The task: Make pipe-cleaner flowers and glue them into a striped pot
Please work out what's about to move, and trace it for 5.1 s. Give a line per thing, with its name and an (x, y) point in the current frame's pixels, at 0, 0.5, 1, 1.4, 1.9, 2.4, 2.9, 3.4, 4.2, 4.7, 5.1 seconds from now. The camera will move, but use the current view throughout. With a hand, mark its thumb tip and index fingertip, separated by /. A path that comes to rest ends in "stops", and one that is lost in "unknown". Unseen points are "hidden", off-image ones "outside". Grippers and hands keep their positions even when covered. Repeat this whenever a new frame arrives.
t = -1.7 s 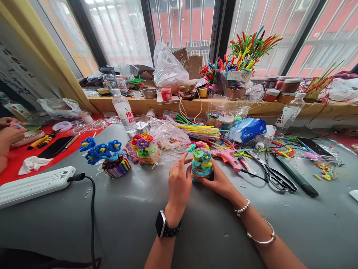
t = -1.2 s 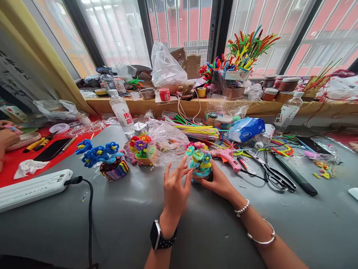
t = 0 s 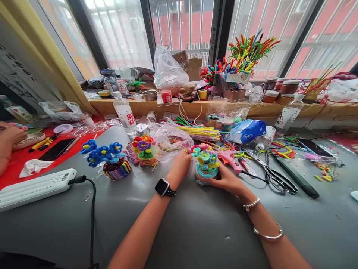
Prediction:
left hand: (190, 158)/(194, 159) (190, 159)/(193, 162) (198, 170)/(198, 170) (199, 172)/(200, 176) (203, 173)/(205, 181) (193, 165)/(201, 174) (206, 182)/(188, 151) (208, 179)/(192, 152) stops
right hand: (206, 179)/(205, 155) (204, 179)/(204, 156) (196, 178)/(202, 157) (210, 171)/(218, 155) (207, 177)/(205, 175) (210, 169)/(207, 167) (215, 166)/(213, 169) (210, 168)/(207, 169) (210, 168)/(208, 168) stops

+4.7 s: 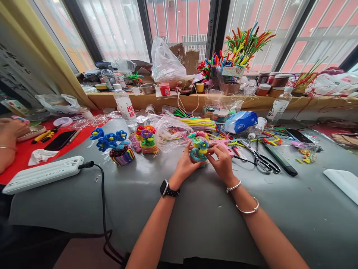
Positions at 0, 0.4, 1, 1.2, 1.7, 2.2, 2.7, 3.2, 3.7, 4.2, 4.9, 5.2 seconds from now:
left hand: (206, 162)/(192, 141) (206, 163)/(192, 140) (205, 163)/(193, 141) (204, 163)/(192, 141) (205, 163)/(193, 141) (206, 162)/(192, 140) (207, 163)/(193, 140) (205, 162)/(191, 141) (205, 162)/(190, 142) (206, 161)/(190, 140) (206, 162)/(188, 138) (202, 164)/(184, 141)

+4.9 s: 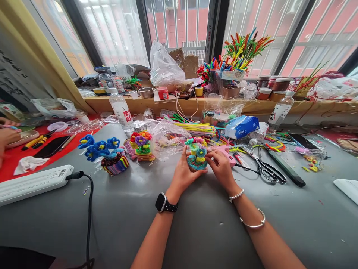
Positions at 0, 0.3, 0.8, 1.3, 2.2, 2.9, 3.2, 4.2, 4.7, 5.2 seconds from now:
teal striped pot with pipe-cleaner flowers: (197, 156) (197, 156) (196, 157) (197, 159) (197, 160) (197, 159) (197, 160) (197, 156) (196, 138) (198, 141)
left hand: (206, 171)/(186, 145) (201, 174)/(182, 148) (183, 165)/(181, 157) (184, 165)/(181, 159) (184, 161)/(185, 156) (190, 154)/(190, 154) (190, 155)/(190, 156) (206, 169)/(193, 154) (203, 153)/(186, 134) (205, 155)/(195, 138)
right hand: (205, 157)/(203, 158) (209, 158)/(205, 157) (203, 166)/(205, 154) (201, 175)/(205, 150) (202, 170)/(203, 151) (210, 152)/(207, 156) (210, 152)/(208, 159) (218, 153)/(213, 157) (215, 146)/(198, 148) (209, 149)/(203, 147)

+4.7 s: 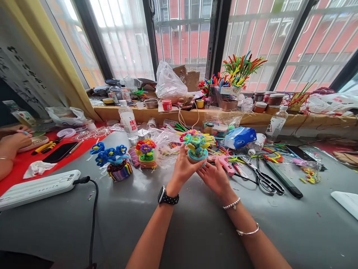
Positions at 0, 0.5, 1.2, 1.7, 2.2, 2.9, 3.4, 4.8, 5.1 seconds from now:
teal striped pot with pipe-cleaner flowers: (197, 147) (199, 150) (205, 151) (205, 151) (202, 154) (196, 156) (189, 154) (143, 170) (143, 171)
clear plastic bag of craft pieces: (168, 146) (168, 146) (168, 146) (172, 140) (168, 133) stops
left hand: (204, 161)/(188, 143) (205, 164)/(196, 147) (176, 159)/(176, 156) (174, 150)/(178, 146) (171, 139)/(173, 137) (174, 157)/(177, 144) (191, 175)/(179, 149) (148, 180)/(132, 169) (140, 181)/(120, 170)
right hand: (215, 156)/(199, 157) (209, 158)/(204, 156) (210, 160)/(210, 159) (212, 162)/(212, 160) (208, 163)/(205, 160) (204, 164)/(201, 162) (196, 162)/(193, 161) (202, 165)/(195, 168) (203, 165)/(197, 169)

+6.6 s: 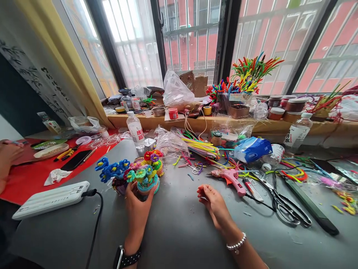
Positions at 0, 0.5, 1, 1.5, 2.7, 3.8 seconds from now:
clear plastic bag of craft pieces: (171, 143) (171, 143) (171, 143) (163, 142) (167, 141) (167, 141)
left hand: (155, 187)/(132, 179) (159, 197)/(142, 188) (195, 156)/(195, 147) (180, 156)/(180, 149) (193, 160)/(200, 147) (198, 162)/(204, 149)
right hand: (203, 185)/(200, 190) (199, 189)/(195, 194) (222, 180)/(219, 180) (242, 172)/(240, 172) (236, 178)/(241, 177) (214, 154)/(214, 156)

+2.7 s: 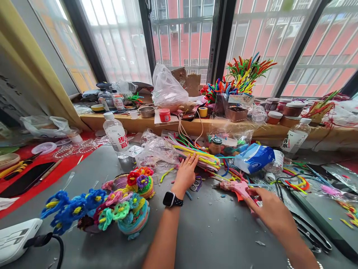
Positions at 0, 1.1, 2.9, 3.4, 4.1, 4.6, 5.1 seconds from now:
light pink pipe cleaner: hidden hidden (249, 141) (220, 153) (208, 151) (205, 156) (171, 145)
left hand: (191, 171)/(198, 156) (197, 174)/(203, 158) (210, 168)/(206, 154) (189, 155)/(195, 157) (203, 168)/(210, 158) (204, 166)/(209, 157) (175, 154)/(176, 142)
right hand: (243, 194)/(246, 191) (216, 165)/(216, 167) (343, 152)/(319, 154) (250, 157)/(248, 160) (220, 164)/(219, 167) unknown

